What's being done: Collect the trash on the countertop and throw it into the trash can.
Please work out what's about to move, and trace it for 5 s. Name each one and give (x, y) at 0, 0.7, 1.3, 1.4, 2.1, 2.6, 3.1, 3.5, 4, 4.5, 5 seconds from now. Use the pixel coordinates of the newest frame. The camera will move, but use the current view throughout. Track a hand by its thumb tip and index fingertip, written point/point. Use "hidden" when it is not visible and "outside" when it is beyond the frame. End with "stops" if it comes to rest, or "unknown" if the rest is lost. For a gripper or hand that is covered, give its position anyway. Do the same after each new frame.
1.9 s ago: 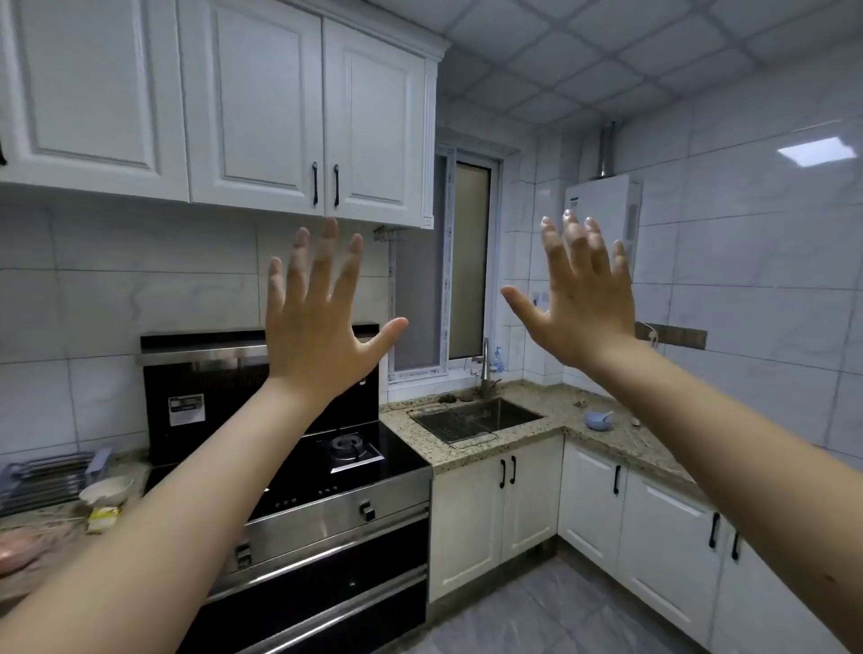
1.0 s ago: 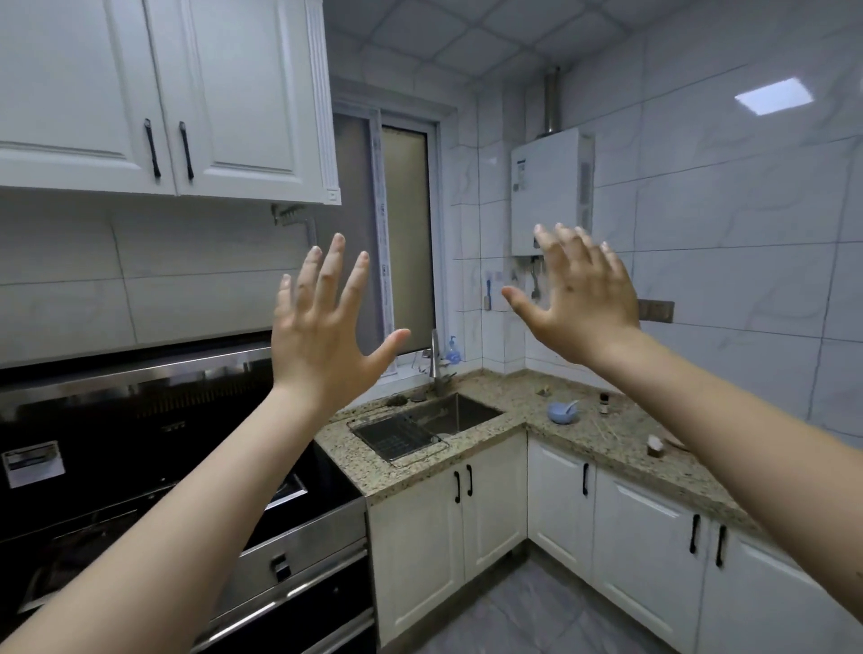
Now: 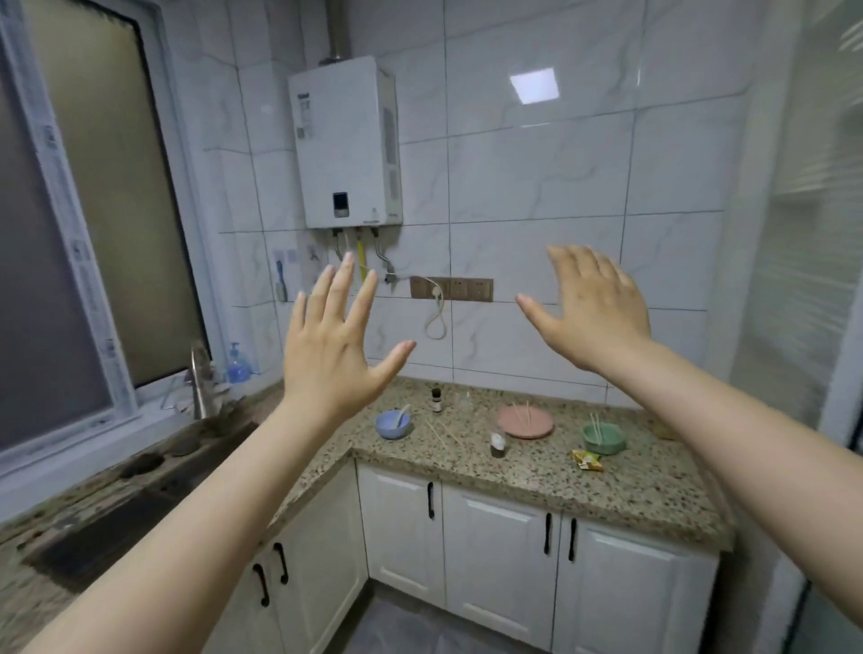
clear plastic wrapper: (467, 402) (467, 402) (467, 402) (467, 402) (467, 402) (467, 402) (467, 402) (461, 392) (468, 378) (476, 363) hidden
yellow and orange snack wrapper: (587, 460) (587, 460) (587, 460) (587, 460) (587, 460) (587, 460) (584, 455) (578, 462) (569, 451) (545, 387) (490, 349)
left hand: (410, 336)/(369, 272) (411, 345)/(393, 312) (445, 345)/(439, 327) (443, 345)/(437, 330) (459, 362)/(459, 362) (476, 393)/(479, 385) (487, 408)/(488, 395) (479, 409)/(481, 396) (472, 406)/(472, 403) (469, 363)/(467, 364) (425, 340)/(425, 344)
right hand: (521, 294)/(553, 246) (484, 306)/(502, 276) (506, 329)/(515, 312) (506, 333)/(516, 317) (520, 366)/(534, 357) (549, 418)/(564, 414) (569, 442)/(591, 445) (561, 451)/(582, 455) (560, 442)/(573, 437) (538, 381)/(545, 381) (491, 349)/(490, 348)

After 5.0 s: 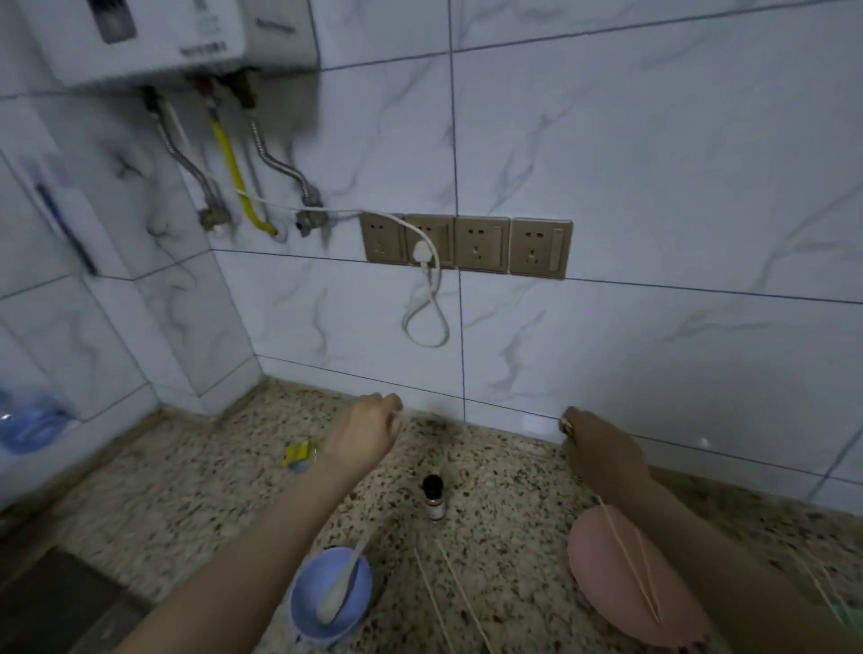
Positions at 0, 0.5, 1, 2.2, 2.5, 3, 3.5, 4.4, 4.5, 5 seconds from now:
yellow and orange snack wrapper: (565, 426) (432, 430) (345, 432) (311, 446) (308, 428) (295, 405) (100, 509) hidden hidden hidden
yellow and silver foil wrapper: (301, 454) (301, 454) (301, 454) (293, 457) (288, 441) (272, 422) (67, 544) hidden hidden hidden
left hand: (391, 412)/(393, 411) (285, 446)/(273, 454) (226, 450)/(222, 450) (231, 458)/(226, 464) (226, 452)/(221, 463) (164, 452)/(158, 465) outside unknown
right hand: (571, 436)/(571, 433) (413, 437)/(434, 437) (319, 426)/(334, 425) (292, 459)/(293, 457) (285, 437)/(289, 442) (271, 419)/(289, 429) (70, 545)/(95, 548) unknown

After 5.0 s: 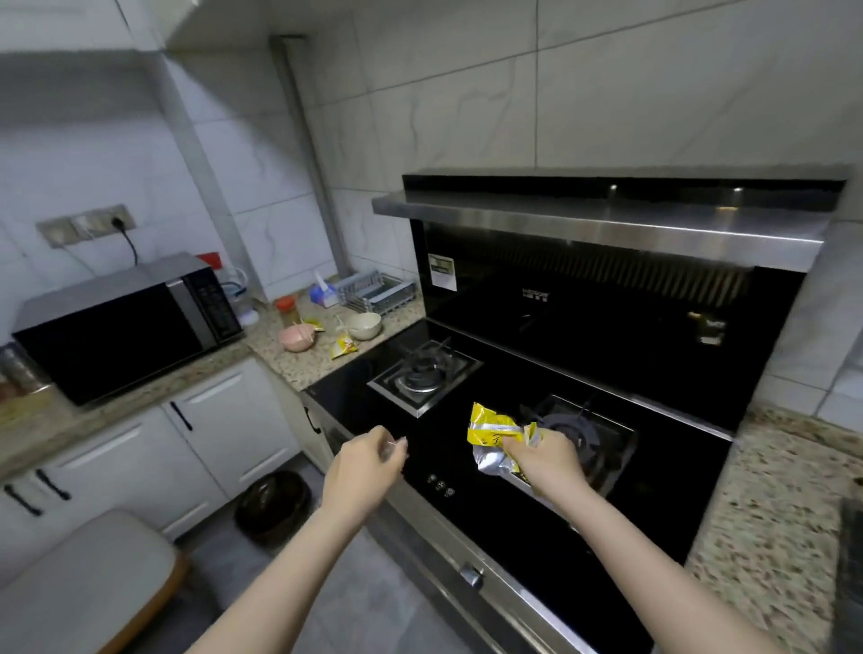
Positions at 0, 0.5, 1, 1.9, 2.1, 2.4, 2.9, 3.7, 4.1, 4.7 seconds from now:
clear plastic wrapper: (387, 448) (294, 429) (209, 447) (170, 430) (170, 434) (195, 454) (209, 467) (257, 491) stops
yellow and orange snack wrapper: (531, 434) (442, 383) (341, 386) (265, 404) (270, 405) (277, 431) (275, 470) (296, 499) (284, 493) (283, 490)
yellow and silver foil wrapper: (494, 437) (412, 388) (311, 395) (242, 408) (248, 408) (257, 421) (259, 456) (282, 486) (257, 484) (257, 484)
left hand: (404, 434)/(392, 449) (305, 412)/(297, 426) (206, 427)/(204, 440) (158, 413)/(165, 415) (166, 416)/(168, 408) (186, 443)/(182, 440) (203, 452)/(194, 455) (237, 481)/(232, 492) (215, 486)/(219, 491) (197, 483)/(210, 494)
right hand: (508, 442)/(524, 458) (417, 384)/(426, 392) (306, 390)/(313, 392) (227, 393)/(227, 399) (234, 395)/(231, 398) (236, 409)/(238, 413) (240, 442)/(245, 446) (270, 474)/(264, 472) (251, 459)/(258, 469) (260, 463)/(256, 463)

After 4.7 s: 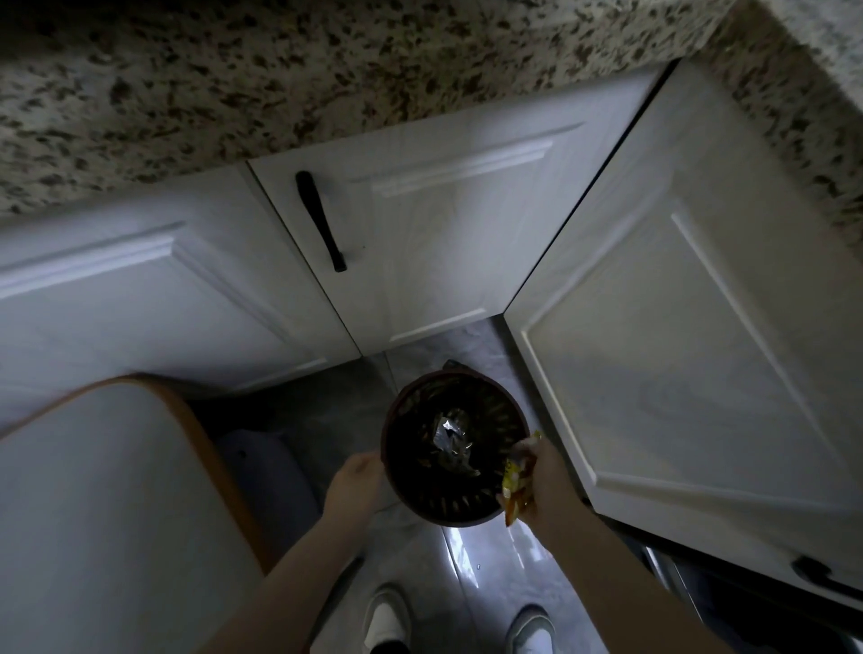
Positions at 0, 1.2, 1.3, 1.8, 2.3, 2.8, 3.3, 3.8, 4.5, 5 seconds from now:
yellow and orange snack wrapper: (515, 485) (485, 455) stops
left hand: (347, 445)/(367, 450) (420, 402)/(426, 413) (436, 372)/(445, 386) unknown
right hand: (511, 453)/(507, 458) (565, 389)/(531, 418) (605, 362)/(560, 398) unknown

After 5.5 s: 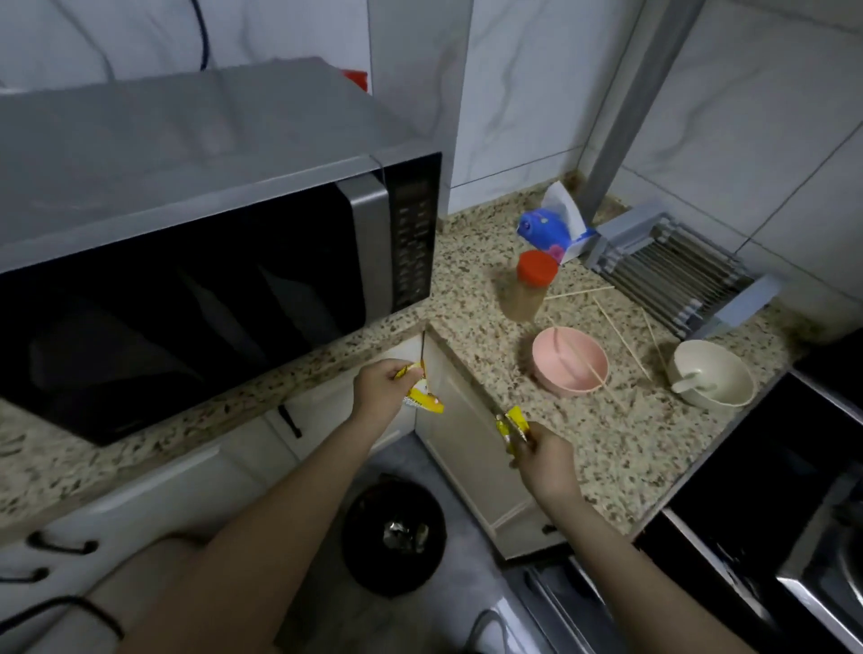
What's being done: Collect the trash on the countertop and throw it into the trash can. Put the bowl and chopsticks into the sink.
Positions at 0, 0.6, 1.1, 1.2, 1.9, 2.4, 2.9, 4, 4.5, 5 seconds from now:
yellow and white snack packet: (512, 425) (440, 511) (424, 526) (423, 529) (392, 536) (392, 536) (392, 536) hidden hidden hidden
small yellow snack wrapper: (421, 392) (368, 499) (367, 536) (370, 540) (377, 549) (377, 549) hidden hidden hidden hidden
left hand: (417, 371)/(418, 371) (343, 476)/(347, 485) (352, 513)/(351, 524) (358, 518)/(356, 526) (336, 512)/(345, 518) (346, 476)/(354, 480) (416, 388)/(434, 396) (679, 362)/(690, 359) (582, 237)/(603, 243) (586, 275)/(618, 262)
right hand: (517, 444)/(508, 450) (431, 496)/(431, 514) (417, 506)/(420, 514) (415, 511)/(416, 516) (401, 501)/(412, 515) (412, 473)/(409, 491) (513, 421)/(507, 433) outside (742, 345)/(726, 352) (677, 306)/(671, 318)

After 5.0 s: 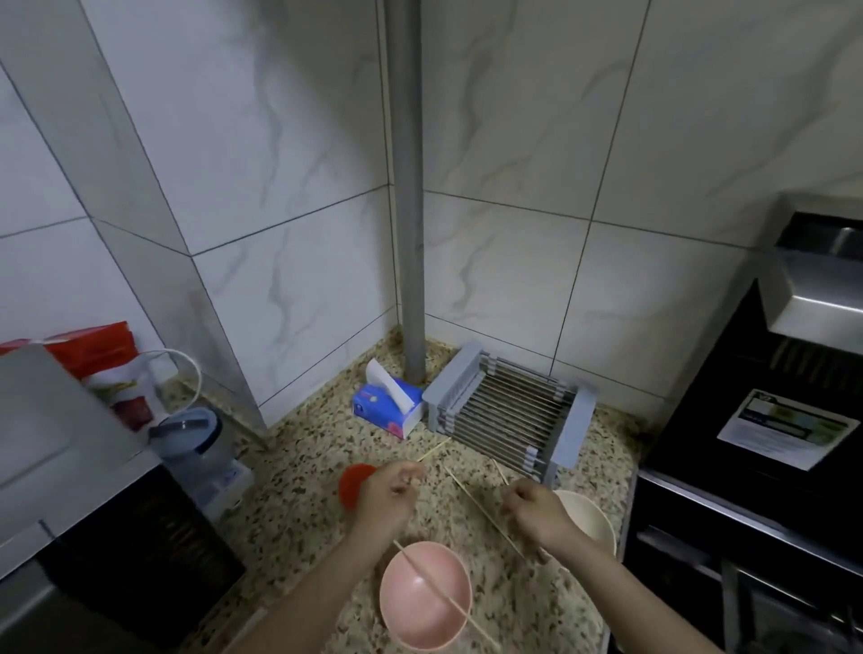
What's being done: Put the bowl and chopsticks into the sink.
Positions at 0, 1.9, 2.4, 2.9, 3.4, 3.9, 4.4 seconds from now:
pair of wooden chopsticks: (489, 510) hidden hidden (555, 439) (559, 437) (554, 434) (564, 431)
single wooden chopstick: (446, 595) hidden hidden (429, 461) (431, 445) (448, 457) (445, 438)
single wooden chopstick: (431, 450) (431, 450) (431, 450) (431, 450) (406, 463) (440, 460) (448, 437)

